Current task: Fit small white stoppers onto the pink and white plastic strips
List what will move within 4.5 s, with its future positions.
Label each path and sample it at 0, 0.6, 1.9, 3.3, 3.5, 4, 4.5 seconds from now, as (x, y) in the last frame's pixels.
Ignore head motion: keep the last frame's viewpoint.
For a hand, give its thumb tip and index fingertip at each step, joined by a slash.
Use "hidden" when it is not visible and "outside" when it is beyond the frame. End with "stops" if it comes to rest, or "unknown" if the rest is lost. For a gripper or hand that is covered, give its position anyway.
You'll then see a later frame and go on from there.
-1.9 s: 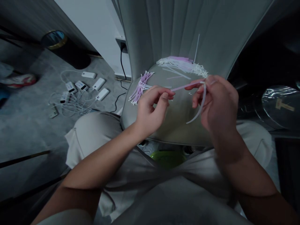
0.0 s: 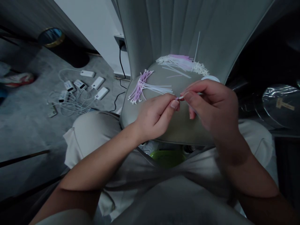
pink plastic strip: (177, 99) (178, 102) (177, 104) (178, 107) (178, 107) (165, 102) (166, 110)
white plastic strip: (192, 108) (196, 117) hidden (194, 121) (192, 120) (191, 114) (190, 109)
left hand: (178, 104)/(178, 112) (179, 107)/(178, 114) (178, 109)/(177, 117) (179, 112)/(177, 120) (179, 112)/(177, 120) (181, 106)/(177, 101) (180, 106)/(178, 103)
right hand: (184, 94)/(184, 99) (181, 98)/(181, 100) (180, 102)/(180, 108) (179, 105)/(181, 113) (180, 106)/(181, 114) (180, 101)/(181, 105) (185, 93)/(184, 116)

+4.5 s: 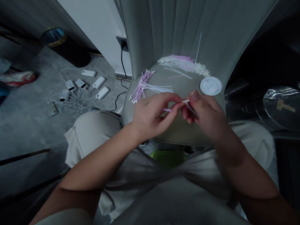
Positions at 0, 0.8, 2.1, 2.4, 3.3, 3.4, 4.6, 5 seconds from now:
pink plastic strip: (168, 110) (173, 99) (179, 102) stops
white plastic strip: (192, 109) (186, 94) (193, 114) (192, 112) (183, 117) (184, 119) (186, 119) (187, 118)
left hand: (182, 107)/(180, 103) (170, 103)/(175, 102) (181, 108)/(176, 107) (180, 107)/(173, 110) (179, 108)/(177, 113) (179, 108)/(177, 113) (179, 108)/(178, 118) (180, 109)/(177, 116)
right hand: (187, 93)/(186, 116) (183, 94)/(182, 111) (183, 95)/(184, 97) (184, 94)/(183, 100) (181, 94)/(181, 98) (181, 93)/(181, 98) (180, 97)/(180, 100) (179, 101)/(181, 103)

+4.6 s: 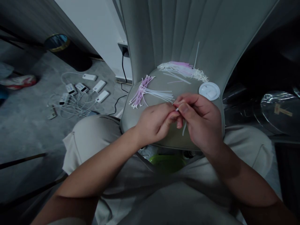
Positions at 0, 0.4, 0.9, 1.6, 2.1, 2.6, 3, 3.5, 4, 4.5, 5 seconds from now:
pink plastic strip: (176, 110) (176, 108) (176, 106) (178, 102) stops
white plastic strip: (185, 126) (186, 125) (184, 117) (226, 87) (228, 101) (226, 106) (223, 105) (224, 105) (223, 105) (220, 106) (219, 106)
left hand: (178, 115)/(177, 124) (179, 116)/(176, 123) (179, 111)/(177, 112) (173, 106)/(179, 104) (175, 105)/(177, 102) stops
right hand: (179, 105)/(179, 107) (178, 108)/(180, 110) (181, 103)/(183, 104) (235, 73)/(232, 73) (224, 88)/(226, 87) (216, 93)/(215, 92) (216, 91)/(215, 92) (219, 90)/(217, 90) (218, 90)/(217, 91) (216, 91)/(215, 92) (215, 92)/(214, 93)

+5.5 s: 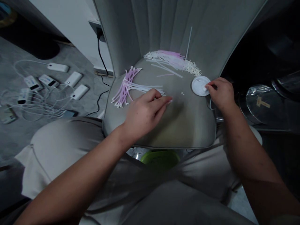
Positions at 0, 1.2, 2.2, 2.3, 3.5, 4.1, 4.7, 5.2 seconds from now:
pink plastic strip: (171, 101) (171, 100) (171, 100) (170, 100) (169, 101) (177, 105) (171, 102) (172, 101)
white plastic strip: (210, 101) (209, 102) (213, 101) (213, 101) (217, 96) (187, 120) (176, 120) (179, 120)
left hand: (166, 105)/(171, 98) (167, 105)/(170, 99) (166, 105)/(170, 99) (166, 105)/(170, 99) (168, 104)/(168, 102) (175, 111)/(177, 110) (169, 107)/(171, 106) (170, 107)/(171, 106)
right hand: (207, 87)/(205, 88) (206, 87)/(205, 89) (207, 86)/(206, 87) (208, 86)/(207, 87) (220, 78)/(220, 79) (191, 101)/(190, 103) (175, 98)/(174, 102) (176, 101)/(177, 102)

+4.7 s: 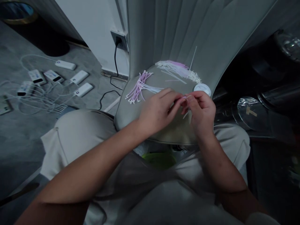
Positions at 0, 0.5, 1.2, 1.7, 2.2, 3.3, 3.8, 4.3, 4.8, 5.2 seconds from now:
pink plastic strip: (184, 97) (184, 98) (183, 98) (184, 99) (184, 99) (184, 98) (184, 97) (185, 99) (187, 103) (187, 105)
white plastic strip: (187, 111) (189, 112) (185, 108) (190, 100) (192, 100) (193, 98) (182, 106) (184, 112) (198, 109) (197, 123)
left hand: (183, 101)/(183, 102) (183, 101)/(182, 102) (184, 102)/(182, 102) (185, 102)/(184, 102) (186, 102)/(185, 103) (188, 101)/(186, 104) (189, 99)/(188, 103) (188, 102)/(187, 103) (185, 108)/(188, 105) (186, 110)/(187, 109)
right hand: (189, 94)/(187, 98) (188, 97)/(188, 98) (186, 99)/(186, 99) (192, 97)/(192, 96) (198, 94)/(196, 95) (197, 95)/(195, 92) (190, 99)/(188, 98) (198, 96)/(198, 98) (198, 99)/(199, 101) (195, 102)/(194, 103)

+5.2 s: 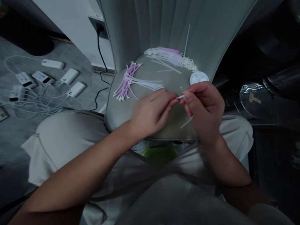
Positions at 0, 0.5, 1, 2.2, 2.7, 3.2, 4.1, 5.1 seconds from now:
white plastic strip: (189, 119) (189, 116) (187, 115) (182, 110) (183, 111) (183, 111) (184, 112) (185, 114)

